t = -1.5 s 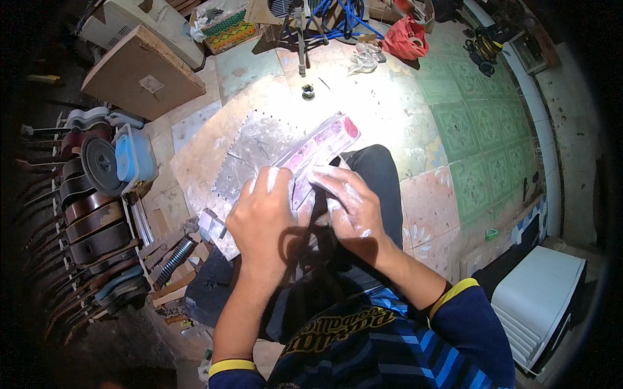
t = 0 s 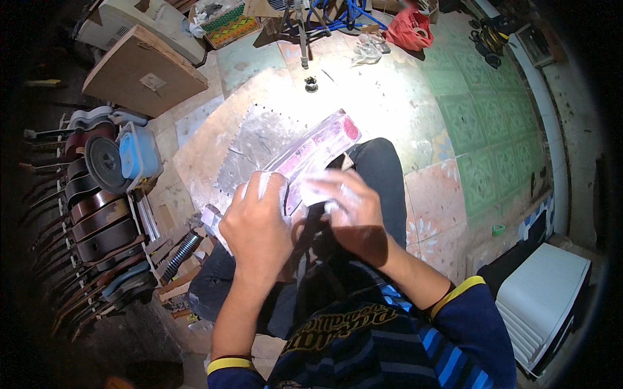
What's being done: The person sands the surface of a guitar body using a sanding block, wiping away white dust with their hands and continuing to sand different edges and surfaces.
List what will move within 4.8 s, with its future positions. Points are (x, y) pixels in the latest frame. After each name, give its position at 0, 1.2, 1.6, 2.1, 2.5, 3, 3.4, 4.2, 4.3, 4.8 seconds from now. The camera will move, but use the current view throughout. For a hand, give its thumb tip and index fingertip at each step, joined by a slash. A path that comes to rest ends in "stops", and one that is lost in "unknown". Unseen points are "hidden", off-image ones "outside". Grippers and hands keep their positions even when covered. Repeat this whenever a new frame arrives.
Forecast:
pink guitar body: (295, 177) (295, 175) (291, 173) (294, 158) (295, 152) (297, 152) (276, 170) (281, 169) (286, 167) (279, 156)
sanding block with sandpaper: (315, 192) (328, 167) (340, 176) (343, 152) (356, 164) (329, 168) (362, 147) (359, 164) (359, 164) (341, 143)
left hand: (294, 210)/(280, 186) (293, 197)/(273, 178) (294, 188)/(272, 170) (296, 177)/(281, 153) (297, 172)/(280, 144) (296, 169)/(279, 142) (255, 190)/(224, 164) (291, 166)/(296, 126) (294, 160)/(297, 123) (283, 147)/(269, 119)
right hand: (337, 201)/(310, 179) (340, 186)/(318, 160) (347, 189)/(335, 162) (340, 159)/(335, 133) (339, 168)/(350, 119) (322, 180)/(325, 129) (360, 139)/(355, 130) (359, 148)/(354, 145) (357, 147)/(353, 141) (348, 144)/(350, 140)

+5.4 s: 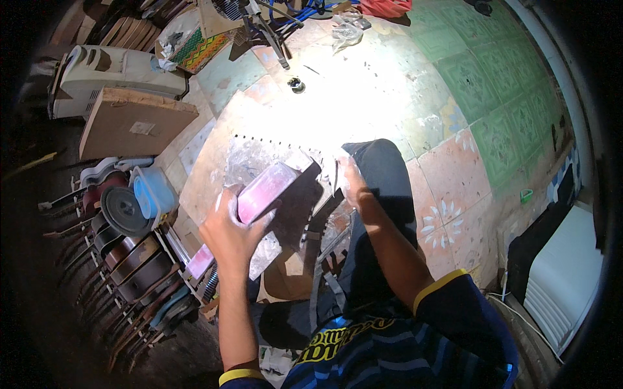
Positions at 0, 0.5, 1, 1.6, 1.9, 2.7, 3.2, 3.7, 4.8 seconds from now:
pink guitar body: (265, 206) (275, 219) (277, 218) (271, 210) (271, 212) (265, 208) (267, 210) (267, 209) (273, 215)
sanding block with sandpaper: (333, 170) (307, 171) (306, 168) (305, 163) (306, 165) (310, 163) stops
left hand: (264, 212)/(240, 190) (279, 234)/(254, 211) (281, 230)/(256, 209) (275, 220)/(244, 202) (275, 219)/(245, 201) (268, 206)/(240, 193) (272, 208)/(243, 196) (275, 213)/(245, 198) (283, 218)/(251, 204)
right hand: (332, 157)/(328, 154) (319, 178)/(318, 166) (309, 174)/(310, 163) (307, 172)/(311, 163) (307, 170)/(309, 160) (305, 164)/(305, 162) (304, 165)/(304, 164) (305, 165)/(307, 160) (310, 169)/(316, 161)

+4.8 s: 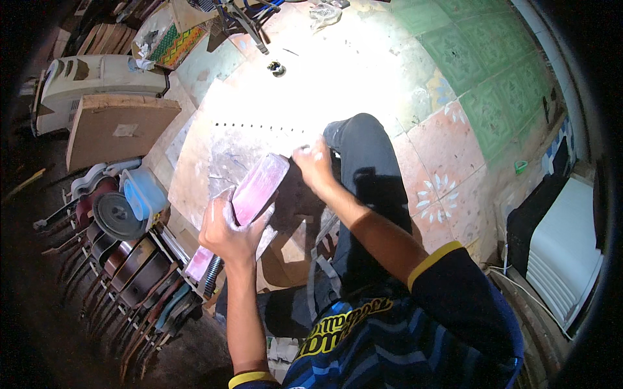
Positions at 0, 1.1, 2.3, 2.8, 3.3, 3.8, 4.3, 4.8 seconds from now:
pink guitar body: (257, 201) (259, 202) (249, 196) (248, 194) (246, 194) (246, 193) (247, 193) (256, 200)
left hand: (268, 204)/(233, 192) (270, 205)/(233, 194) (256, 196)/(223, 185) (258, 194)/(221, 183) (254, 191)/(219, 184) (256, 190)/(218, 183) (256, 191)/(220, 182) (268, 204)/(231, 195)
right hand: (294, 152)/(300, 143) (297, 149)/(301, 146) (292, 143)/(297, 141) (294, 139)/(294, 138) (292, 147)/(297, 142) stops

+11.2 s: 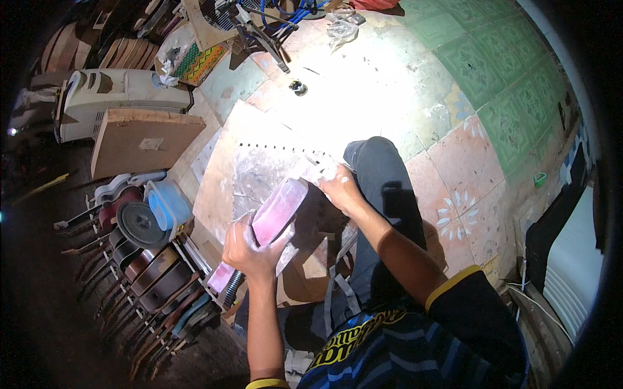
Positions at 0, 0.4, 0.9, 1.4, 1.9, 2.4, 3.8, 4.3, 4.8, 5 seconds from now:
pink guitar body: (275, 218) (273, 216) (280, 223) (281, 228) (282, 224) (284, 221) (258, 210) stops
sanding block with sandpaper: (314, 170) (310, 165) (317, 172) (322, 176) (322, 176) (319, 181) (312, 201) (320, 196) (323, 188) (323, 188)
left hand: (287, 221)/(252, 213) (288, 221)/(250, 213) (314, 246)/(280, 235) (322, 255)/(295, 244) (310, 245)/(276, 233) (310, 245)/(275, 233) (261, 199)/(229, 198) (257, 194)/(226, 194) stops
right hand: (314, 177)/(314, 164) (314, 168)/(317, 155) (320, 168)/(317, 156) (324, 176)/(324, 166) (326, 179)/(327, 168) (318, 186)/(319, 175) (304, 208)/(296, 167) (314, 205)/(307, 167) (319, 195)/(313, 161) (319, 195)/(311, 162)

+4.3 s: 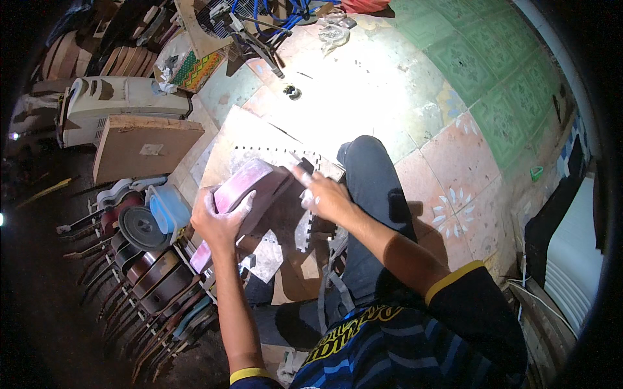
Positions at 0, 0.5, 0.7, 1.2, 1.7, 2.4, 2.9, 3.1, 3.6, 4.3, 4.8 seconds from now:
pink guitar body: (251, 208) (251, 208) (250, 207) (250, 205) (248, 207) (256, 210) (272, 219) stops
sanding block with sandpaper: (311, 194) (314, 186) (313, 186) (323, 156) (310, 159) (316, 151) (305, 171) (305, 175) (308, 169) (306, 172) (306, 176)
left hand: (249, 192)/(220, 192) (248, 192)/(221, 189) (250, 190)/(221, 190) (251, 191)/(222, 186) (255, 189)/(221, 184) (267, 206)/(233, 199) (285, 227)/(256, 216) (286, 227)/(257, 218) stops
right hand: (305, 203)/(298, 167) (310, 193)/(303, 160) (310, 193)/(301, 161) (312, 157)/(316, 152) (303, 159)/(304, 160) (305, 155)/(306, 151) (293, 179)/(295, 167) (294, 181)/(293, 169) (299, 178)/(302, 164) (295, 180)/(296, 163) (293, 185)/(296, 168)

